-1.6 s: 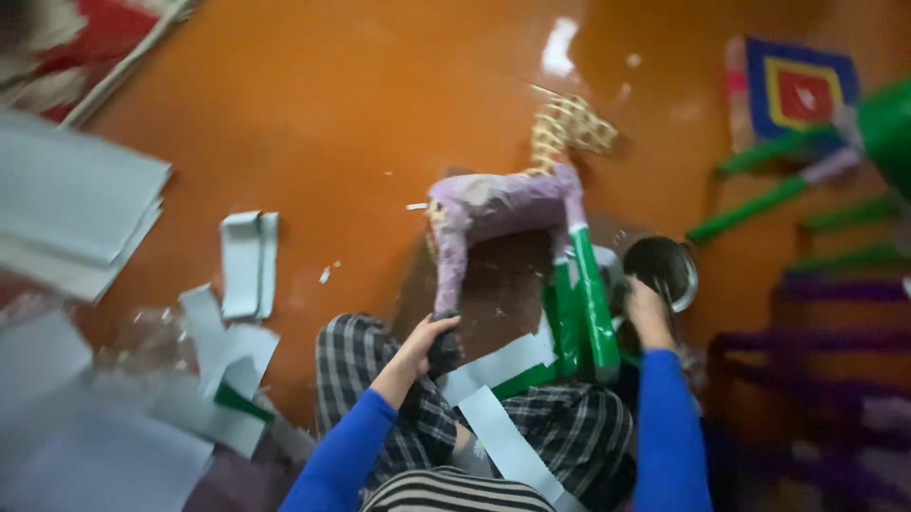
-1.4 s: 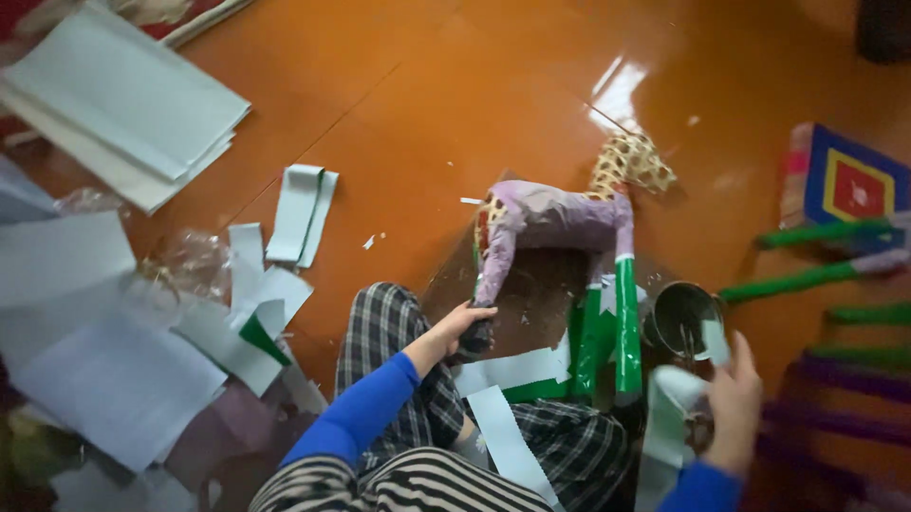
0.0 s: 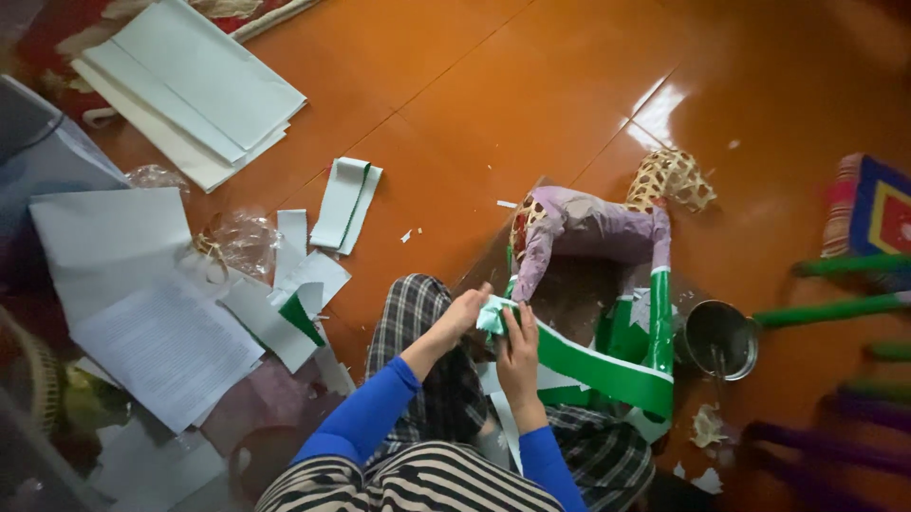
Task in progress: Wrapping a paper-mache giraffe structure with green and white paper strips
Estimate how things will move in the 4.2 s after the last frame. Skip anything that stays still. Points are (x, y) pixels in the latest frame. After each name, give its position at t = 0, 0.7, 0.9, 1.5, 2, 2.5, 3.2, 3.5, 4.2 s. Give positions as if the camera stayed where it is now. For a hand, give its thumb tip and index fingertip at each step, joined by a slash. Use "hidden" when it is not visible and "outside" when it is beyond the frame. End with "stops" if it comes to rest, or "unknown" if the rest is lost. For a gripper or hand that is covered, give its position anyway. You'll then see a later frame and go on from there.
green and white paper strip: (598, 370) (599, 368) (599, 368) (598, 356) (600, 354) (599, 353) (602, 346) stops
left hand: (494, 283)/(493, 300) (509, 318)/(502, 314) (505, 312)/(498, 313) (497, 316)/(487, 292) (490, 318)/(497, 306) (513, 315)/(509, 314) (530, 318)/(527, 320) stops
right hand: (503, 331)/(504, 306) (537, 340)/(533, 357) (533, 336)/(533, 349) (527, 334)/(531, 342) (529, 336)/(537, 361) (533, 332)/(526, 342) (533, 328)/(529, 332) (539, 330)/(540, 328) (541, 328)/(537, 337)

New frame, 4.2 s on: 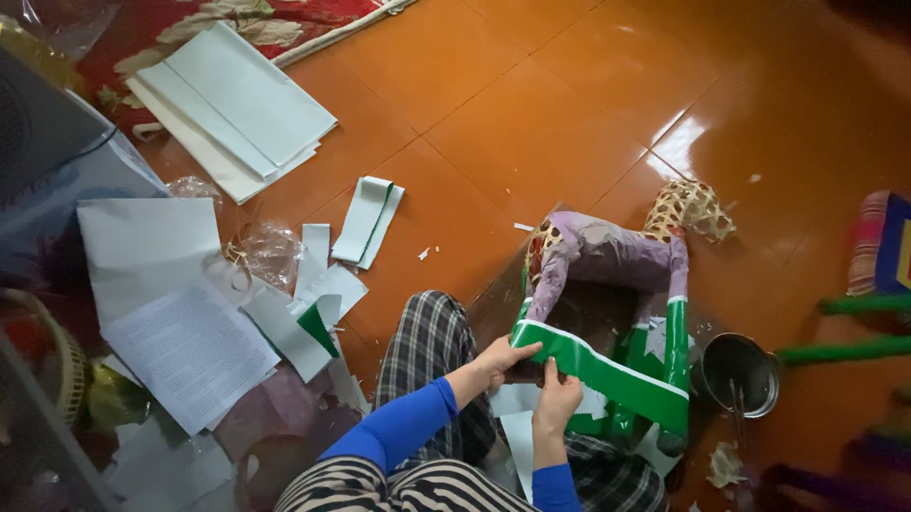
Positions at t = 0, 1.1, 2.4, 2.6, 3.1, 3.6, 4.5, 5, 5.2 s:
green and white paper strip: (612, 378) (612, 369) (612, 372) (610, 375) (611, 379) (608, 364) (497, 306) (556, 265) (567, 292)
left hand: (544, 344)/(538, 341) (546, 342)/(538, 337) (523, 322)/(536, 339) (514, 321)/(536, 344) (516, 327)/(539, 355) (517, 329)/(542, 357) (487, 298)/(468, 262) (587, 309)/(598, 280) (577, 337)/(585, 302)
right hand: (554, 358)/(550, 366) (589, 375)/(574, 388) (519, 337)/(542, 321) (521, 331)/(545, 319) (519, 324)/(546, 318) (523, 328)/(528, 322) (517, 326)/(523, 326) (530, 331)/(535, 326) (552, 324)/(546, 334)

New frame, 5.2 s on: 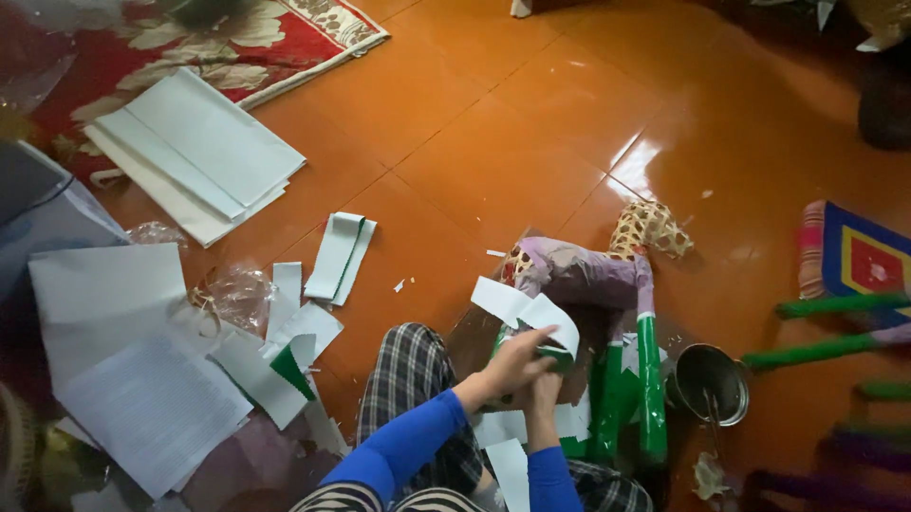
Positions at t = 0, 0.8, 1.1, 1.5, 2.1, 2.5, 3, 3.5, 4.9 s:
green and white paper strip: (541, 314) (526, 329) (527, 330) (526, 328) (527, 329) (527, 326) (528, 327) (527, 326) (603, 362)
left hand: (554, 359)/(558, 323) (523, 356)/(519, 358) (524, 355)/(520, 357) (523, 356)/(517, 358) (523, 355)/(517, 358) (519, 352)/(525, 366) (520, 352)/(525, 365) (517, 351)/(521, 367) (529, 363)/(519, 360)
right hand: (529, 347)/(524, 357) (526, 348)/(526, 348) (525, 345)/(524, 349) (526, 343)/(524, 346) (526, 343)/(524, 345) (532, 348)/(539, 338) (533, 348)/(543, 339) (531, 350)/(538, 342) (686, 374)/(679, 373)

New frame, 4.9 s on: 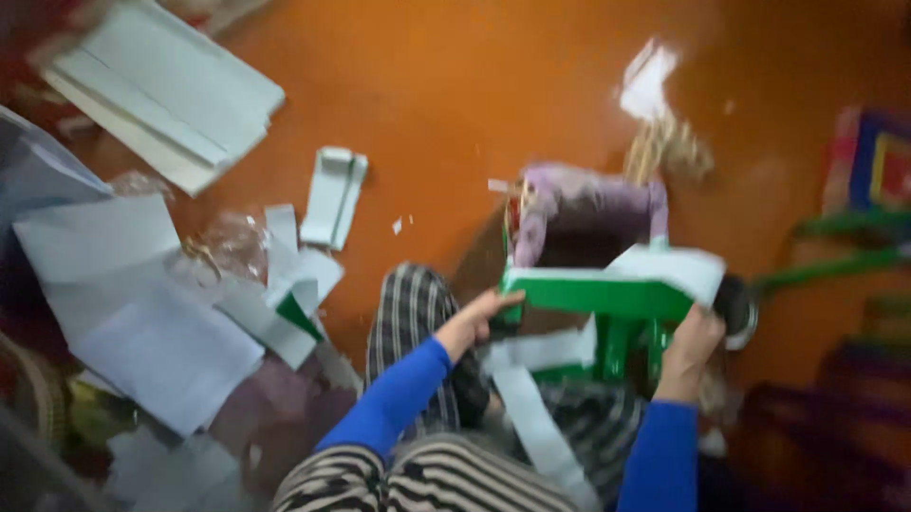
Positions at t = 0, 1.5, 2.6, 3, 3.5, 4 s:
green and white paper strip: (612, 293) (597, 311) (491, 266) (466, 258) (585, 276) (570, 307)
left hand: (535, 298)/(525, 294) (528, 306)/(513, 290) (474, 279)/(455, 257) (482, 261)/(468, 261) (546, 288)/(530, 264) (535, 310)/(511, 274)
right hand: (700, 301)/(692, 299) (564, 309)/(549, 317) (512, 288)/(516, 293) (501, 282)/(521, 274) (542, 288)/(532, 297) (540, 296)/(531, 299)

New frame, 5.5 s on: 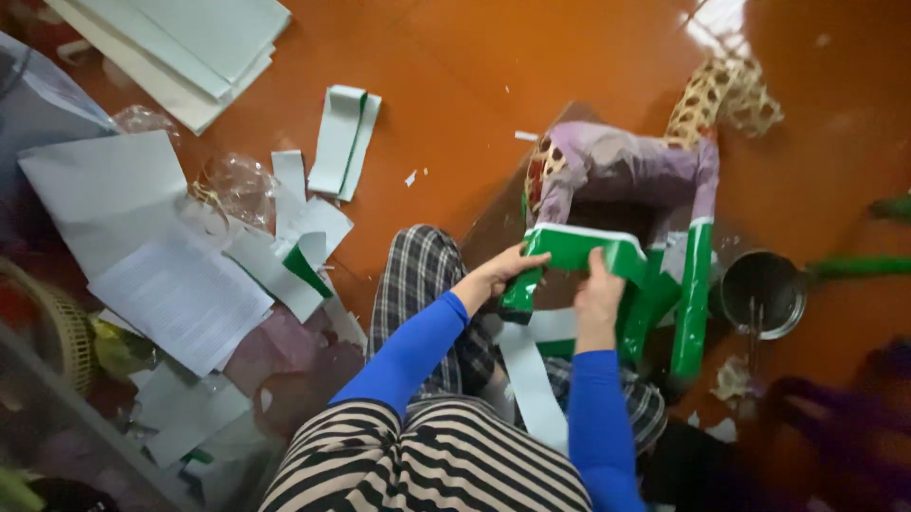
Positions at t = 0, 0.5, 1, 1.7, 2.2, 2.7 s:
green and white paper strip: (595, 250) (620, 259) (519, 220) (572, 185) (573, 181) (571, 175)
thin glue brush: (754, 321) (754, 321) (754, 321) (754, 321) (766, 318) (703, 309)
left hand: (558, 256)/(549, 253) (564, 258)/(546, 244) (571, 264)/(538, 212) (564, 203)/(568, 160) (568, 195)/(572, 171) (580, 185)/(578, 166)
right hand: (598, 239)/(587, 265) (720, 266)/(729, 276) (562, 195)/(543, 211) (678, 267)/(677, 262) (775, 339)/(771, 335) (685, 333)/(697, 327)

